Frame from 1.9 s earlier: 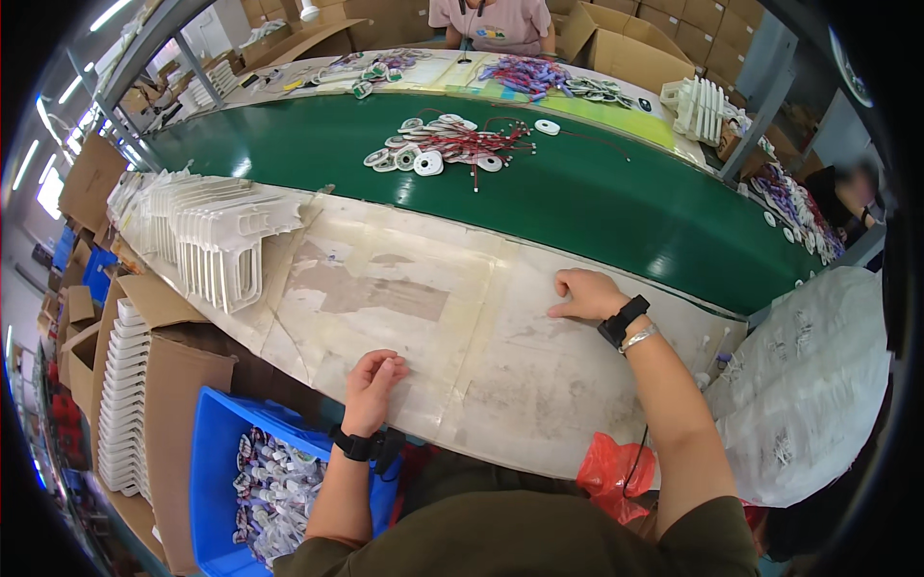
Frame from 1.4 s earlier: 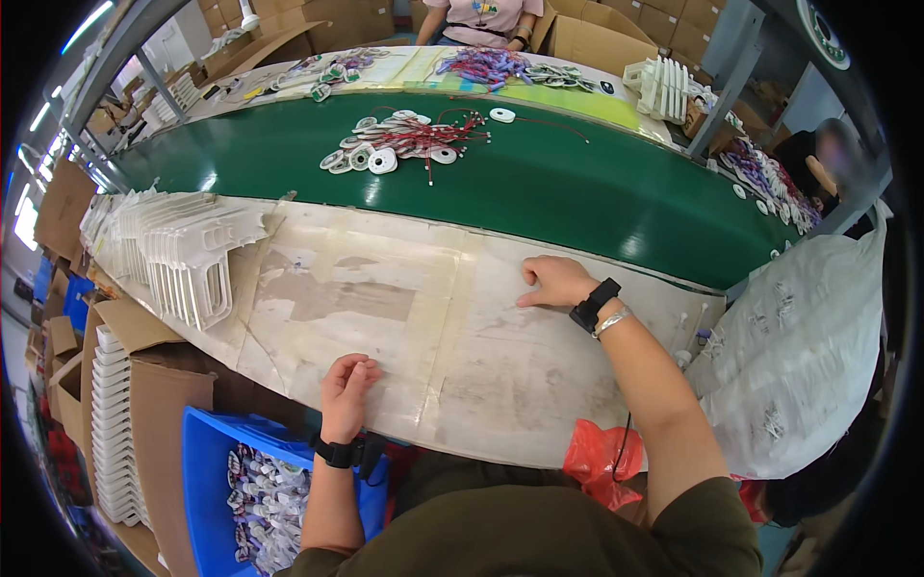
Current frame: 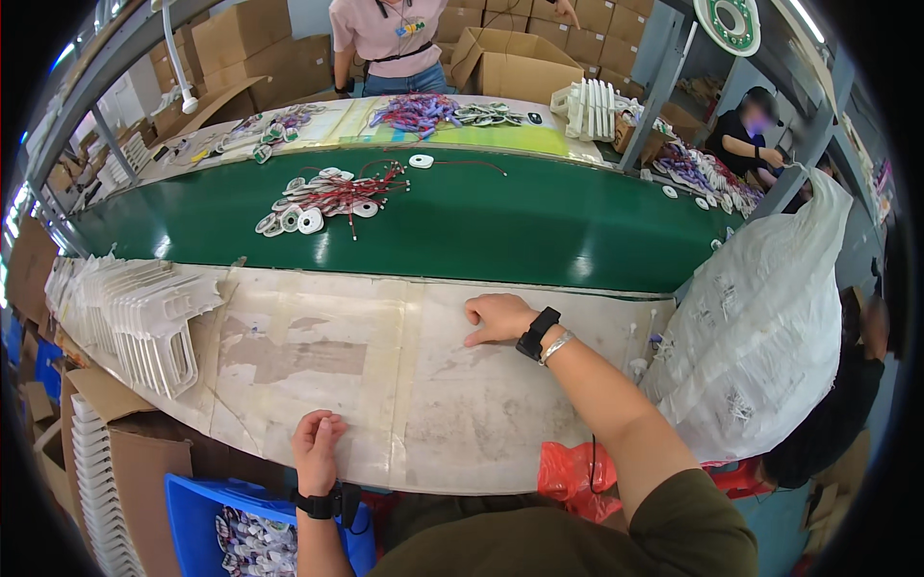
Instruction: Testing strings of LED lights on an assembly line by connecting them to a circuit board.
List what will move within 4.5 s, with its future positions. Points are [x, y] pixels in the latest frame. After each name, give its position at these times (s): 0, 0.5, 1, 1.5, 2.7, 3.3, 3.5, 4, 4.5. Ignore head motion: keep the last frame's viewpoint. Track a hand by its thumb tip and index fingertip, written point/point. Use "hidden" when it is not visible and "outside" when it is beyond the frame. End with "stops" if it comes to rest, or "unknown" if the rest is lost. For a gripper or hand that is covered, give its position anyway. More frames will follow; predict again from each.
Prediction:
white oval LED module with red wire: [420, 162] [420, 162] [420, 162] [420, 162] [420, 162] [420, 162] [417, 148] [612, 213] [699, 258]
right hand: [470, 343]/[482, 321] [471, 343]/[482, 323] [470, 344]/[483, 322] [472, 344]/[485, 323] [475, 293]/[485, 288] [481, 173]/[493, 163] [482, 190]/[487, 192] [649, 206]/[657, 209] [584, 203]/[590, 202]

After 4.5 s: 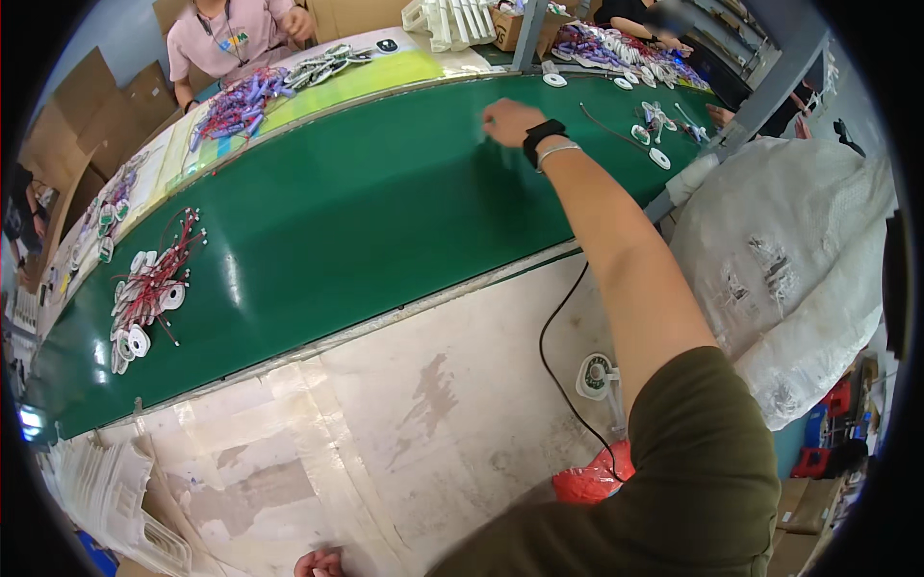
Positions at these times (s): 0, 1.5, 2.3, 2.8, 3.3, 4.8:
white oval LED module with red wire: [658, 157] [459, 123] [511, 94] [483, 118] stops
left hand: [318, 568]/[309, 552] [321, 569]/[311, 555] [321, 570]/[311, 557] [329, 566]/[320, 553] [333, 548]/[325, 538] [338, 520]/[329, 509]
right hand: [489, 126]/[495, 121] [461, 91]/[464, 97] [556, 108]/[559, 99] [526, 108]/[536, 101] [413, 146]/[416, 138] unknown

